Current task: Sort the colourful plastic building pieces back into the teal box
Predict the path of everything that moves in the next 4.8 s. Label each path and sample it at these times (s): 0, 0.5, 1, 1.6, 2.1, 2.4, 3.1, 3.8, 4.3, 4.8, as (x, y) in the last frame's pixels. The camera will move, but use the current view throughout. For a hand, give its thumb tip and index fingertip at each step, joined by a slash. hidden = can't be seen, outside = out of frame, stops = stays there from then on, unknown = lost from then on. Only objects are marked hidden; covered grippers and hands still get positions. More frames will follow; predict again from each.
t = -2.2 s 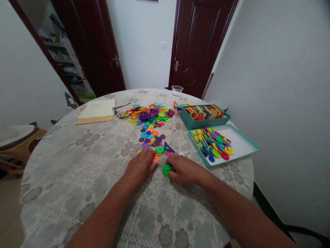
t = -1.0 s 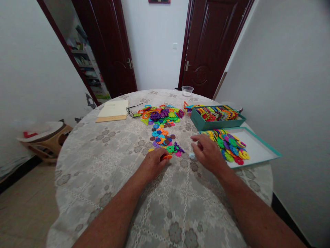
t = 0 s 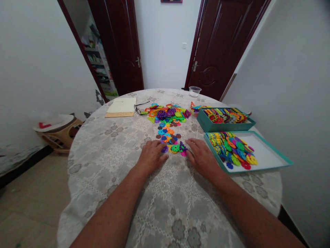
dark purple building piece: (183, 147) (186, 153) (192, 145) hidden hidden hidden hidden hidden hidden hidden
left hand: (167, 156)/(167, 146) (170, 160)/(174, 155) (163, 157)/(163, 152) (161, 153)/(161, 151) (156, 153)/(161, 149) (155, 153)/(159, 149) (165, 150)/(165, 149) (171, 150)/(176, 146) (170, 152)/(175, 140) (168, 150)/(173, 141)
right hand: (189, 150)/(184, 142) (185, 154)/(182, 148) (194, 142)/(189, 141) (188, 136)/(187, 136) (199, 162)/(197, 159) (197, 160)/(197, 160) (180, 152)/(176, 146) (178, 152)/(174, 144) (174, 152)/(173, 145) (175, 152)/(173, 146)

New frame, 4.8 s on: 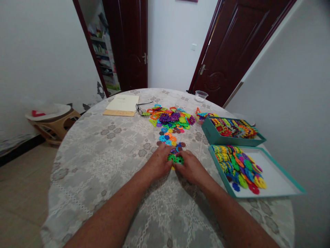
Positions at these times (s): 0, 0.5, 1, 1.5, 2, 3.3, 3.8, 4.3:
bunch of green snowflake pieces: (175, 159) (175, 161) (176, 162) (179, 161) (179, 161) (238, 159) stops
left hand: (170, 161)/(176, 151) (172, 168)/(172, 160) (172, 167)/(170, 160) (175, 167)/(182, 159) (176, 163)/(183, 149) (174, 166)/(176, 165) stops
right hand: (176, 164)/(175, 157) (178, 166)/(175, 158) (177, 168)/(177, 163) (178, 167)/(173, 160) (182, 164)/(180, 163) (207, 165)/(205, 161) (208, 166)/(205, 162) (210, 165)/(202, 159)

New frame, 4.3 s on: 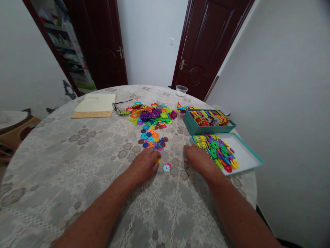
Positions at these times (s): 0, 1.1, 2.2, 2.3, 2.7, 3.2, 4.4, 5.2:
yellow snowflake piece: (159, 161) (158, 162) (183, 147) hidden hidden hidden hidden hidden
bunch of orange and blue pieces: hidden hidden hidden hidden hidden (158, 145) (156, 150) (157, 152)
left hand: (156, 164)/(160, 161) (156, 164)/(157, 161) (154, 150)/(157, 149) (150, 148)/(153, 143) (151, 153)/(154, 148) (150, 153)/(152, 149) (152, 155)/(153, 147) (153, 156)/(156, 150)
right hand: (191, 155)/(184, 151) (170, 169)/(167, 167) (185, 148)/(185, 149) (200, 142)/(199, 142) (203, 140)/(200, 136) (165, 149)/(164, 139) (159, 154)/(157, 150) (159, 157)/(152, 152)

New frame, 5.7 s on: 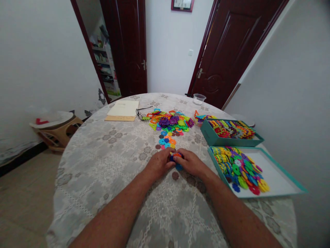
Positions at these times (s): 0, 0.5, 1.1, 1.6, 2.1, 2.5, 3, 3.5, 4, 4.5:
bunch of orange and blue pieces: (176, 157) (197, 150) (221, 159) (242, 166) stops
left hand: (174, 163)/(177, 153) (175, 163)/(176, 155) (176, 173)/(178, 157) (174, 164)/(178, 159) (168, 165)/(168, 162) (172, 166)/(173, 165) (177, 169)/(176, 164) (178, 167)/(179, 166) (179, 167)/(181, 164) (179, 167)/(181, 163)
right hand: (174, 157)/(176, 160) (196, 150)/(195, 154) (251, 149)/(243, 142) (183, 164)/(182, 157) (185, 168)/(187, 166) (189, 168)/(188, 166) (192, 165)/(191, 165) (192, 164)/(189, 164) (186, 163)/(182, 164) (186, 163)/(182, 164)

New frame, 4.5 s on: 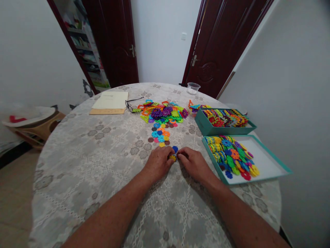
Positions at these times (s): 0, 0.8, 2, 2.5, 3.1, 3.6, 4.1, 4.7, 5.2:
small stack of mixed-colour discs: (173, 157) (173, 154) (168, 154) (167, 154) (164, 152) (163, 150) (163, 149) (162, 149) (161, 146)
left hand: (173, 160)/(174, 155) (171, 161)/(175, 152) (167, 157)/(169, 145) (167, 157)/(168, 150) (163, 154)/(164, 152) (163, 153)/(164, 150) (163, 152)/(165, 152) (163, 153)/(165, 150) (161, 151)/(163, 142)
right hand: (180, 155)/(176, 156) (179, 154)/(175, 155) (177, 145)/(174, 147) (171, 150)/(166, 150) (173, 143)/(170, 144) (169, 146)/(165, 149) (172, 143)/(171, 145) (165, 141)/(163, 146) (164, 147)/(161, 147)

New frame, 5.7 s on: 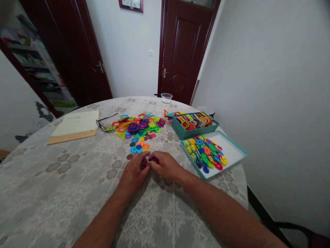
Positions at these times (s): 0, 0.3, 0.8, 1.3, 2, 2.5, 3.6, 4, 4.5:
light blue snowflake piece: (146, 167) (146, 167) (147, 167) (148, 168) (160, 162) hidden hidden hidden hidden
left hand: (148, 165)/(150, 154) (149, 174)/(149, 165) (146, 170)/(147, 169) (149, 171)/(147, 167) (151, 162)/(149, 164) (134, 158)/(129, 149) (148, 152)/(148, 148) (147, 149)/(145, 144) (146, 151)/(144, 151)
right hand: (151, 163)/(147, 163) (187, 144)/(183, 141) (179, 149)/(176, 146) (157, 170)/(152, 164) (161, 162)/(156, 161) (190, 144)/(185, 139) (162, 163)/(158, 161) stops

